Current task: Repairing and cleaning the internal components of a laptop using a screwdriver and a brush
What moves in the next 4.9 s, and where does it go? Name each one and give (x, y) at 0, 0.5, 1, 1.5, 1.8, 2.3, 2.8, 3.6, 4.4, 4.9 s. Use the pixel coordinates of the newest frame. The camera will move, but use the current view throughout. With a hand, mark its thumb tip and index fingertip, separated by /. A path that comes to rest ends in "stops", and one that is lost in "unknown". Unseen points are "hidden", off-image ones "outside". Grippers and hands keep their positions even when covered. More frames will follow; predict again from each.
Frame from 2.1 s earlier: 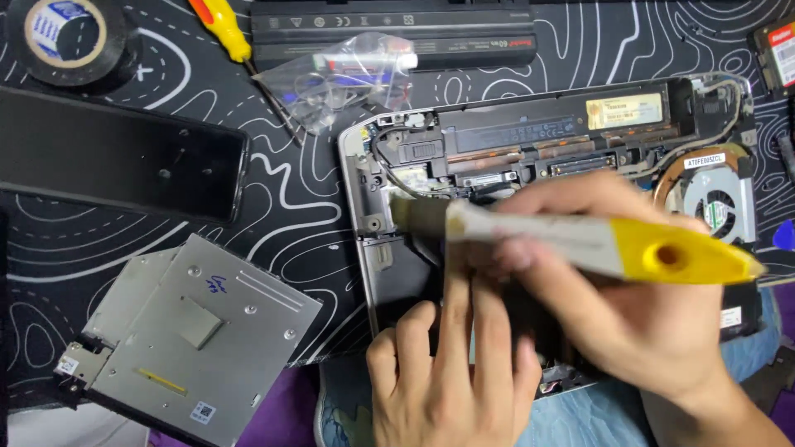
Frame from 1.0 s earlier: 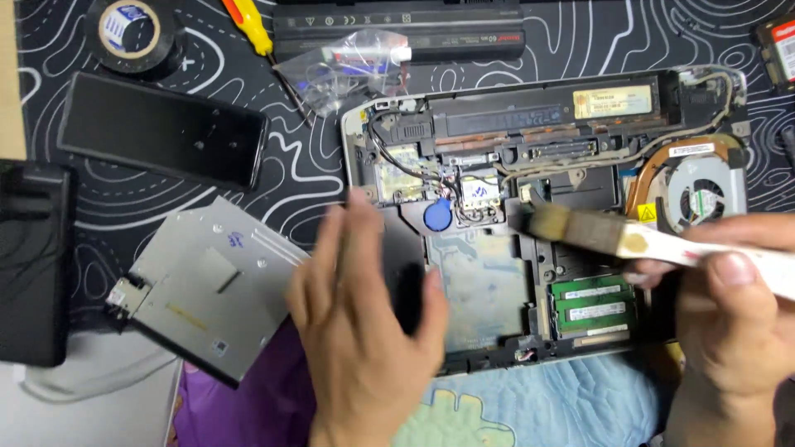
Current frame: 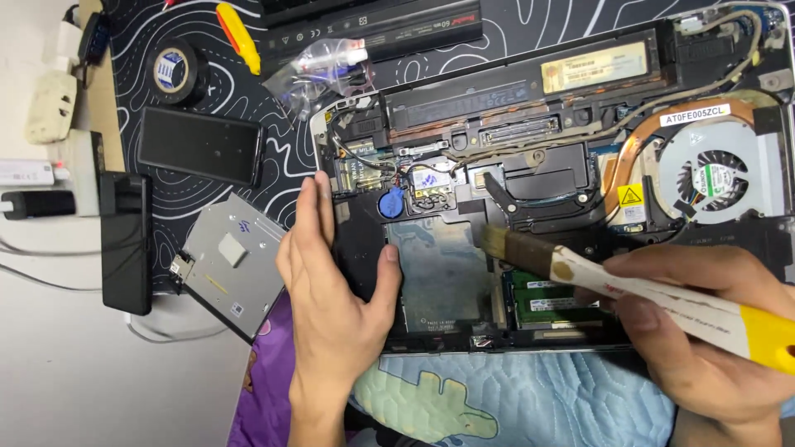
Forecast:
paintbrush with white and yellow handle: (646, 296) (643, 297) (633, 313) (626, 323) (626, 321) (628, 318) (629, 308) (645, 297) (684, 295) (695, 295)
left hand: (388, 249)/(309, 186) (381, 250)/(305, 189) (380, 246)/(310, 189) (377, 244)/(310, 191) (382, 246)/(311, 193) (381, 247)/(315, 194) (404, 242)/(333, 173) (380, 248)/(314, 142) (365, 241)/(331, 179) (387, 239)/(335, 158)
right hand: (630, 295)/(633, 261) (621, 298)/(623, 263) (627, 333)/(602, 287) (623, 342)/(598, 306) (624, 335)/(600, 296) (623, 337)/(598, 292) (628, 326)/(612, 286) (656, 316)/(644, 278) (715, 318)/(696, 278) (726, 323)/(708, 279)

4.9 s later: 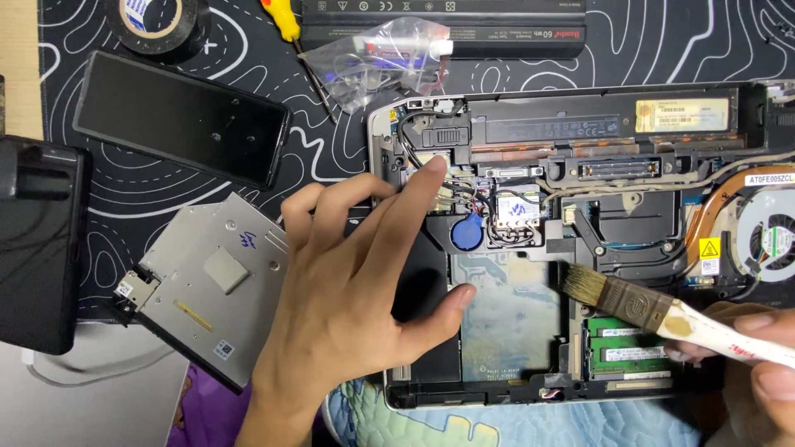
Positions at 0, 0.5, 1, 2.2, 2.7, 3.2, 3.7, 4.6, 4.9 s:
paintbrush with white and yellow handle: (733, 345) (739, 345) (736, 345) (738, 346) (739, 344) (757, 337) (767, 338) (768, 343) (771, 343)
left hand: (472, 282)/(435, 178) (429, 285)/(362, 160) (446, 274)/(380, 173) (468, 282)/(423, 197) (445, 274)/(376, 202) (441, 269)/(374, 199) (438, 264)/(370, 193) (436, 261)/(368, 196) (441, 267)/(385, 200)
right hand: (772, 376)/(741, 329) (779, 374)/(752, 327) (776, 377)/(747, 327) (775, 372)/(749, 324) (775, 372)/(749, 323) (790, 365)/(773, 321) outside/(782, 321) outside/(783, 323) outside/(780, 322)

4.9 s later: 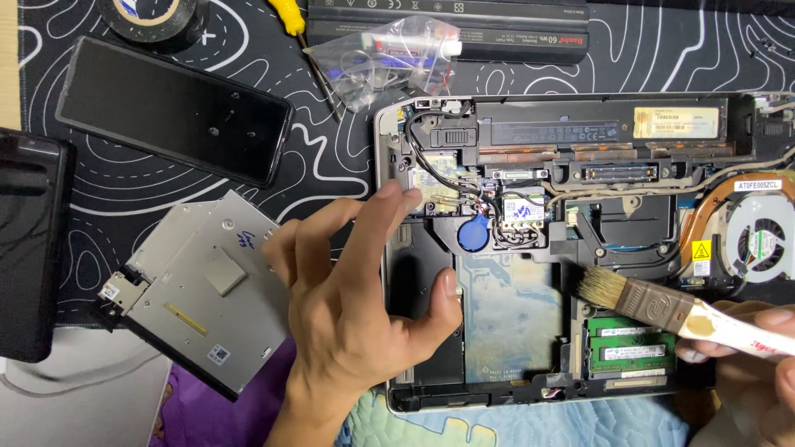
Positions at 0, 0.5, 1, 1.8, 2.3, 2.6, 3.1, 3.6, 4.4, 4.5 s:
paintbrush with white and yellow handle: (752, 340) (742, 344) (742, 334) (740, 377) outside outside outside (774, 413) outside outside
left hand: (451, 267)/(396, 199) (468, 261)/(428, 175) (460, 260)/(423, 191) (614, 375)/(616, 337) (600, 351)/(585, 343) (610, 356)/(592, 325) (626, 368)/(591, 326) (621, 365)/(585, 322) (587, 389)/(576, 368) (587, 392)/(576, 379)
right hand: (792, 371)/(759, 320) (780, 374)/(752, 326) (784, 362)/(758, 314) (723, 378)/(733, 330) outside outside outside outside/(775, 389) outside outside

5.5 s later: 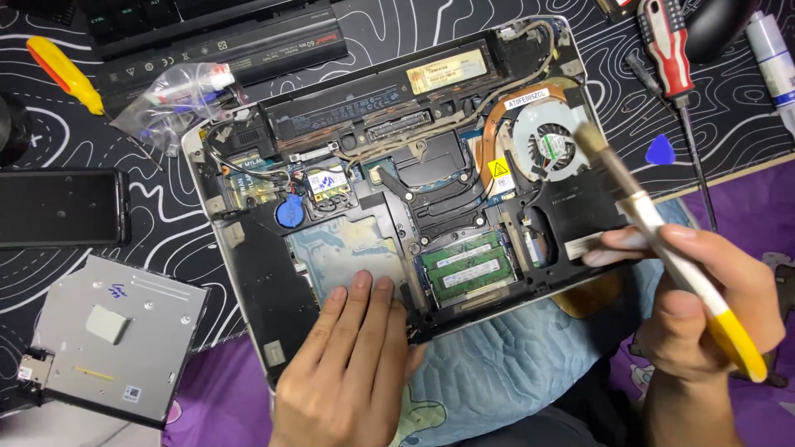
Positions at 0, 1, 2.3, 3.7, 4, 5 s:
paintbrush with white and yellow handle: (656, 232) (446, 174) (539, 130) (584, 154) (547, 111) (726, 185)
left hand: (432, 350)/(401, 308) (416, 366)/(401, 319) (362, 337)/(372, 325) (420, 362)/(392, 303) (414, 359)/(392, 304) (431, 363)/(398, 302)
right hand: (679, 301)/(675, 233) (460, 208)/(406, 183) (529, 211)/(535, 126) (602, 105)/(573, 103) (565, 54)/(538, 58) outside/(754, 134)

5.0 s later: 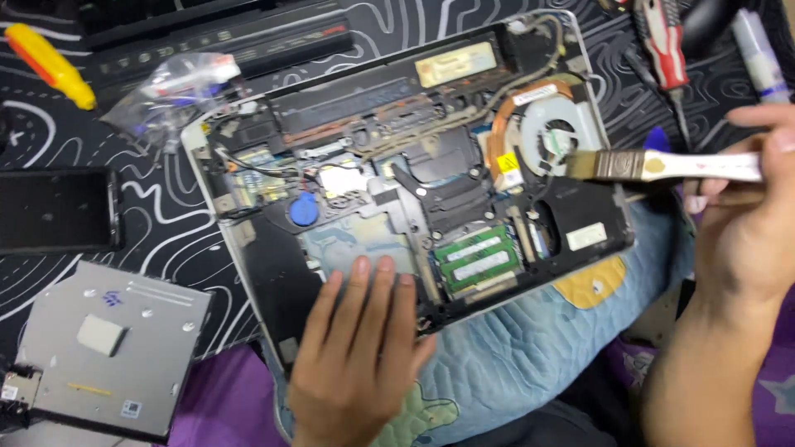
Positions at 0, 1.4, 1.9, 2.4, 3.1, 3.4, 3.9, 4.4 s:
paintbrush with white and yellow handle: (708, 166) hidden hidden (649, 87) (739, 225) (704, 239) (699, 255) (687, 161)
left hand: (445, 338)/(408, 281) (476, 350)/(419, 277) (474, 344)/(417, 273) (470, 333)/(414, 272) (472, 333)/(428, 268) (474, 337)/(432, 264) (470, 339)/(430, 268) (411, 343)/(336, 307)

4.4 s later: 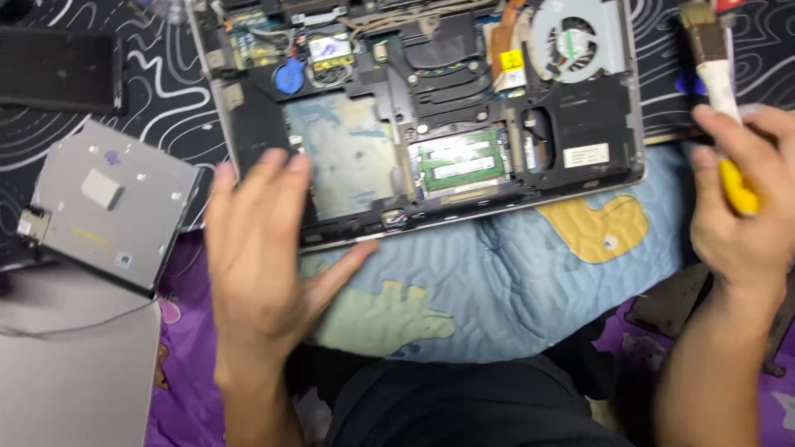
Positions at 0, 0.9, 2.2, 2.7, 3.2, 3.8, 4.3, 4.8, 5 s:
paintbrush with white and yellow handle: (722, 102) (645, 92) (718, 92) (725, 214) (702, 259) (763, 264) (765, 261) (732, 252) (688, 258)
left hand: (380, 238)/(301, 167) (308, 233)/(204, 176) (346, 249)/(243, 182) (573, 196)/(581, 180) (570, 197)/(585, 186) (572, 193)/(587, 185) (570, 196)/(572, 188) (560, 212)/(568, 183) (472, 232)/(466, 212)
right hand: (706, 144)/(704, 111) (555, 199)/(607, 113) (700, 105)/(728, 66) (732, 245)/outside (688, 269)/(773, 259) (787, 259)/outside (783, 245)/outside (762, 227)/outside (730, 234)/(784, 219)

